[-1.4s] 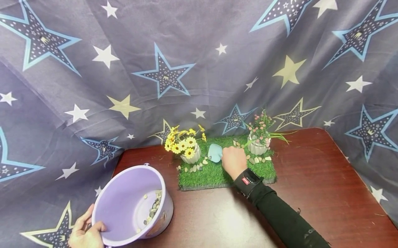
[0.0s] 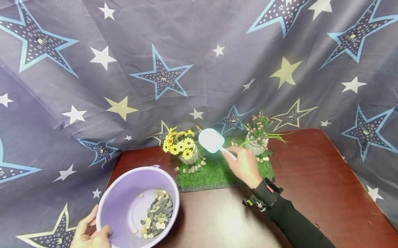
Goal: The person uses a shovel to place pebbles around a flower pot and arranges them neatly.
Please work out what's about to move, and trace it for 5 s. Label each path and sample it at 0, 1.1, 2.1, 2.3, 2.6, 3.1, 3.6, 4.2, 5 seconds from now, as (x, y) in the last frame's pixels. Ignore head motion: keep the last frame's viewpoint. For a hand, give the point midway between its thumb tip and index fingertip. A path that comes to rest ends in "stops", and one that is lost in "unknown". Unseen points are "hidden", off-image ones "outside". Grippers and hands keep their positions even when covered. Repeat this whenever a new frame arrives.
purple plastic bucket: (138, 207) (175, 207) (159, 206) (141, 205) (131, 208) (131, 208) (131, 207) (131, 207) (142, 206)
light blue toy shovel: (214, 142) (190, 200) (205, 180) (216, 170) (224, 164) (222, 146) (213, 147) (210, 147) (216, 133)
pile of grey and beige pebbles: (158, 214) (178, 209) (162, 212) (159, 213) (153, 209) (153, 209) (153, 208) (153, 208) (159, 213)
left hand: (98, 215) (162, 205) (119, 206) (100, 211) (90, 218) (90, 218) (90, 216) (90, 217) (102, 211)
right hand: (214, 153) (197, 203) (211, 184) (222, 175) (229, 169) (223, 151) (216, 155) (213, 150) (215, 148)

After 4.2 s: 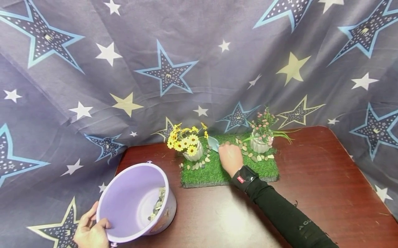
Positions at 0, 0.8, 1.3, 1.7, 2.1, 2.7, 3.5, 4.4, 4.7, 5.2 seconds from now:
purple plastic bucket: (136, 203) (146, 202) (176, 205) (177, 205) (177, 205) (178, 204) hidden (134, 204) stops
light blue toy shovel: (214, 144) (221, 130) (188, 185) (186, 189) (189, 191) (189, 187) (218, 165) (218, 139) (214, 140) (213, 136)
pile of grey and beige pebbles: (157, 204) (163, 209) (173, 206) (179, 204) (177, 205) (175, 209) hidden (156, 205) stops
left hand: (97, 211) (108, 205) (149, 202) (160, 203) (158, 202) (151, 203) unknown
right hand: (217, 148) (220, 145) (195, 186) (192, 194) (194, 195) (196, 188) (227, 167) (219, 143) (217, 147) (216, 141)

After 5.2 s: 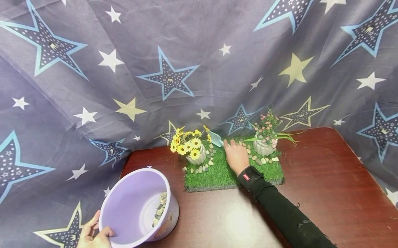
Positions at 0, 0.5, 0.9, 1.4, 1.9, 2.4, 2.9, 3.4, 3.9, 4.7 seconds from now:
purple plastic bucket: (139, 208) (142, 207) (176, 208) (181, 208) (182, 208) (175, 207) (147, 206) (139, 207) stops
light blue toy shovel: (216, 139) (216, 137) (186, 193) (193, 198) (192, 195) (202, 180) (224, 148) (221, 140) (216, 141) (222, 136)
pile of grey and beige pebbles: (160, 209) (164, 214) (173, 212) (181, 210) (182, 212) (172, 210) (166, 213) (160, 207) stops
left hand: (99, 219) (105, 217) (144, 209) (163, 209) (164, 209) (142, 208) (108, 214) (101, 217) stops
right hand: (218, 144) (219, 148) (194, 191) (201, 197) (198, 197) (211, 182) (228, 151) (221, 143) (218, 142) (224, 141)

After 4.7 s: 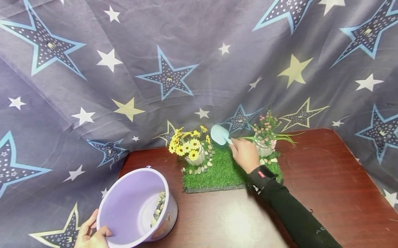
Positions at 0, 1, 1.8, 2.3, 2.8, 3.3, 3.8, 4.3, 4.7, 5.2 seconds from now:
purple plastic bucket: (137, 208) (151, 199) (187, 208) (188, 209) (189, 209) (190, 210) (184, 209) (147, 210) (136, 213) (136, 212)
light blue toy shovel: (221, 136) (180, 183) (194, 187) (196, 197) (197, 197) (195, 196) (193, 190) (217, 173) (202, 178) (200, 175)
pile of grey and beige pebbles: (159, 209) (170, 208) (184, 208) (184, 210) (184, 213) (188, 215) (180, 213) (167, 215) (159, 212) (159, 212)
left hand: (98, 219) (114, 208) (161, 208) (163, 208) (166, 208) (169, 210) (151, 208) (107, 221) (95, 228) (96, 227)
right hand: (223, 142) (192, 185) (199, 189) (202, 201) (202, 199) (199, 200) (201, 196) (223, 179) (206, 181) (204, 180)

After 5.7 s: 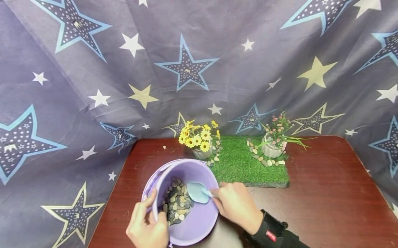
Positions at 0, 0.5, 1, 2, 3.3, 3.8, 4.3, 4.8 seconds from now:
purple plastic bucket: (181, 202) (186, 203) (188, 203) (170, 199) (143, 198) stops
light blue toy shovel: (198, 192) (197, 192) (197, 192) (204, 181) (201, 174) (201, 170) (201, 167) (206, 163)
pile of grey and beige pebbles: (175, 202) (184, 203) (188, 204) (173, 203) (164, 199) stops
left hand: (150, 200) (166, 202) (170, 201) (130, 199) (104, 209) stops
right hand: (204, 194) (202, 196) (202, 201) (212, 188) (204, 178) (204, 172) (205, 173) (212, 170)

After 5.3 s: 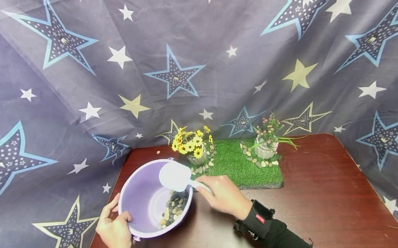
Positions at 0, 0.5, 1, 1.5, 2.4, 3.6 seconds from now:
purple plastic bucket: (155, 198) (159, 195) (158, 195) (153, 189) (147, 178) (141, 173)
light blue toy shovel: (178, 177) (179, 179) (206, 159) (297, 127) (314, 137) (295, 153)
pile of grey and beige pebbles: (174, 207) (177, 205) (179, 200) (172, 193) (167, 177) (160, 170)
left hand: (118, 205) (123, 200) (121, 200) (116, 194) (111, 182) (106, 177)
right hand: (189, 184) (190, 186) (214, 172) (299, 146) (312, 154) (293, 163)

